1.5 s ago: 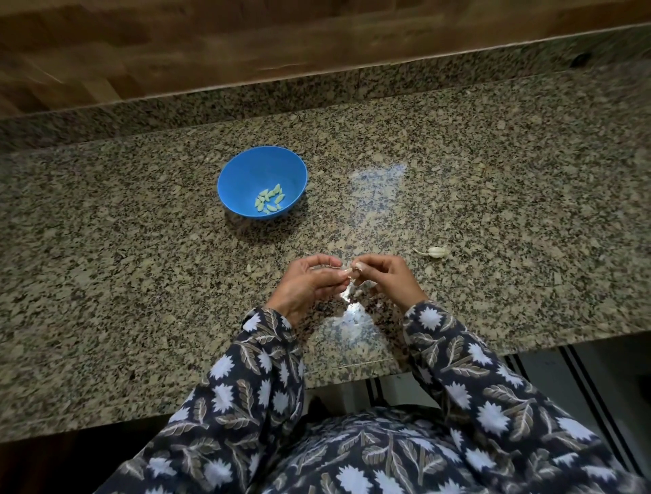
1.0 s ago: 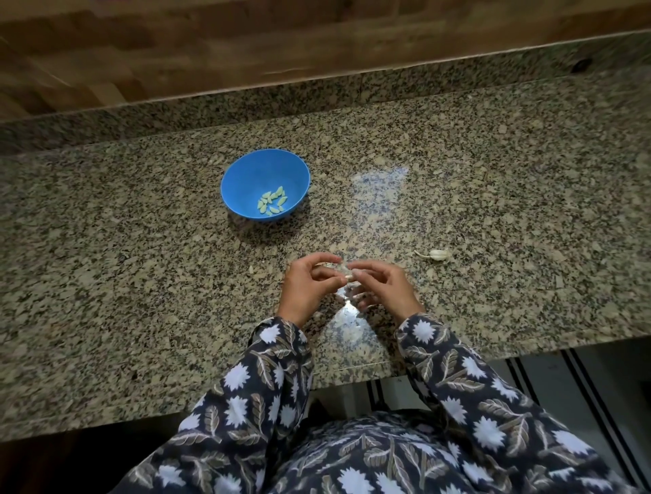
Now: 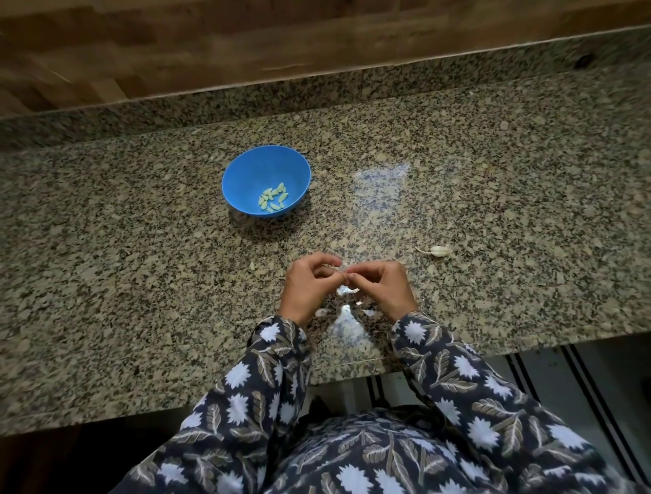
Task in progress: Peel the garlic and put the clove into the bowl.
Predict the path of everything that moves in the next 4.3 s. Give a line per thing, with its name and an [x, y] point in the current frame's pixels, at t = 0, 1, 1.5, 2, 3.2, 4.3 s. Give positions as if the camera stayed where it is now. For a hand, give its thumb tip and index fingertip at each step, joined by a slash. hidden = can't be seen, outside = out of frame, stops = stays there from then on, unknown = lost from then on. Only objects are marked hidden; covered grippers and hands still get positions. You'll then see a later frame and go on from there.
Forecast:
small garlic clove: [340, 270] [340, 273] [246, 276] hidden [251, 270] [251, 270]
left hand: [347, 276]/[341, 264] [345, 282]/[335, 264] [237, 276]/[227, 265] [343, 254]/[325, 233] [360, 304]/[362, 298] [269, 355]/[284, 338]
right hand: [347, 278]/[344, 271] [347, 280]/[346, 283] [354, 274]/[352, 272] [422, 270]/[401, 275] [351, 285]/[335, 284] [349, 284]/[330, 289]

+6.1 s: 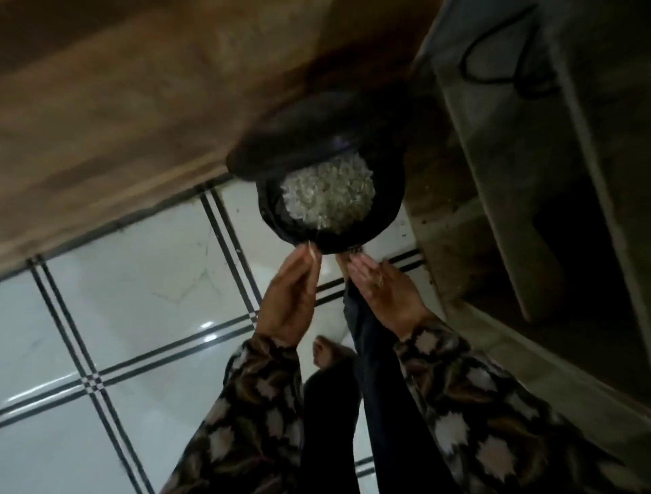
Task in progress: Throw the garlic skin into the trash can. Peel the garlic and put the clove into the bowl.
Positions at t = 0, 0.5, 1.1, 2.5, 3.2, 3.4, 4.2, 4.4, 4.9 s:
left hand: [313, 265]/[319, 249] [326, 193]/[320, 183] [330, 240]/[341, 208] unknown
right hand: [372, 264]/[350, 263] [357, 161]/[324, 169] [385, 212]/[364, 209] unknown

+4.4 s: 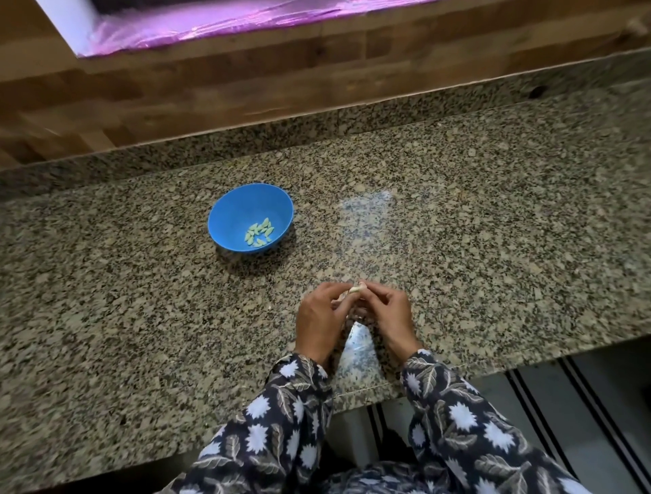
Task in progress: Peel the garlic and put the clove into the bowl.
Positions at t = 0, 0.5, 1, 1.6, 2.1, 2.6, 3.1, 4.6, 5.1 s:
partial garlic bulb with stem: [355, 290] [358, 288] [415, 272] [434, 269] stops
left hand: [354, 294]/[351, 282] [355, 291]/[356, 283] [336, 295]/[334, 291] [330, 292]/[328, 293] [335, 301]/[336, 298] [331, 301]/[335, 301] [329, 303]/[335, 315] [332, 305]/[334, 315] [328, 307]/[329, 308]
right hand: [360, 292]/[359, 282] [360, 290]/[359, 277] [408, 280]/[411, 255] [346, 314]/[344, 284] [338, 302]/[332, 293] [336, 308]/[336, 320] [337, 298]/[336, 303] [337, 305]/[334, 306] [333, 303]/[332, 307]

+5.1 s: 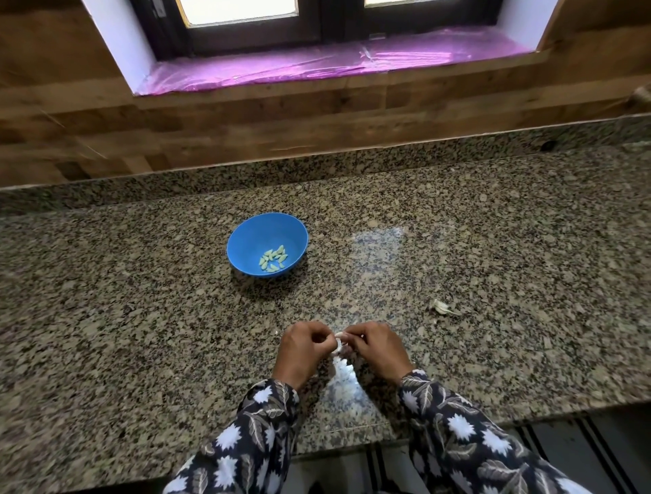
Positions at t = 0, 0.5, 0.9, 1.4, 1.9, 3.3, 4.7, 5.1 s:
left hand: [334, 337]/[335, 338] [328, 334]/[329, 346] [337, 341]/[340, 334] [343, 333]/[343, 324] [348, 337]/[347, 328] [345, 344]/[343, 346] [348, 343]/[346, 342] [339, 334]/[345, 338]
right hand: [339, 333]/[338, 337] [341, 343]/[341, 341] [340, 344]/[335, 349] [345, 329]/[348, 325] [352, 332]/[342, 339] [346, 348]/[345, 356] [350, 335]/[347, 327] [347, 337]/[346, 328]

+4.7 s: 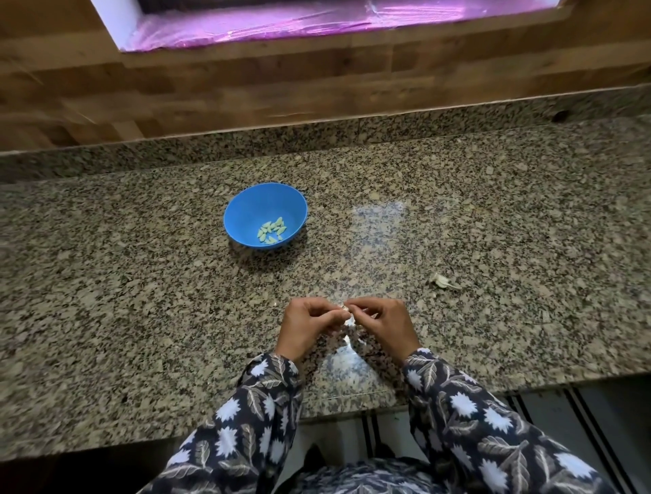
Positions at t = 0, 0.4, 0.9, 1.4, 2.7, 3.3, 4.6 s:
small garlic clove: [345, 308] [343, 308] [345, 309] [342, 308] [345, 310] [250, 307] [248, 309]
left hand: [347, 314]/[345, 314] [338, 306]/[344, 310] [339, 306]/[344, 310] [335, 315]/[339, 309] [337, 317]/[339, 307] [244, 313]/[240, 304] [407, 364]/[376, 300]
right hand: [349, 307]/[346, 300] [346, 309]/[345, 300] [349, 306]/[347, 302] [360, 300]/[356, 313] [355, 308]/[351, 306] [366, 306]/[365, 305] [441, 320]/[439, 320]

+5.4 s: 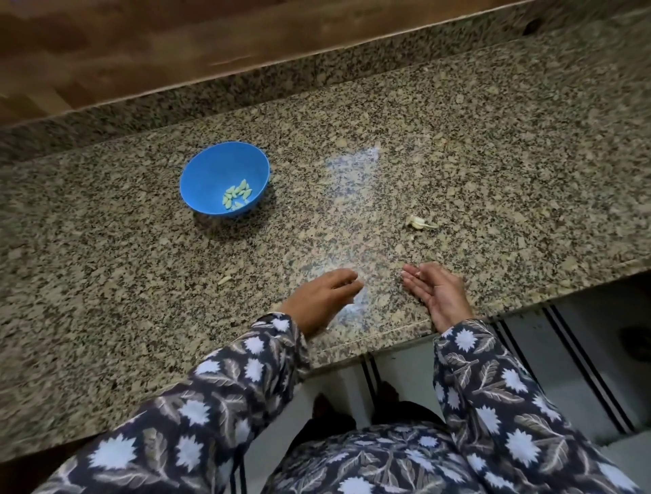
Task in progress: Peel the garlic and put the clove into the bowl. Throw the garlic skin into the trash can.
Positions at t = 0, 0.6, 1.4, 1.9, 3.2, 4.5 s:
bunch of garlic skins: hidden [346, 288] outside outside hidden hidden
left hand: [352, 304]/[363, 284] [252, 335]/[254, 326] outside outside outside [138, 389]/[145, 377]
right hand: [420, 264]/[417, 265] [341, 277]/[334, 276] outside outside outside [162, 383]/[149, 386]

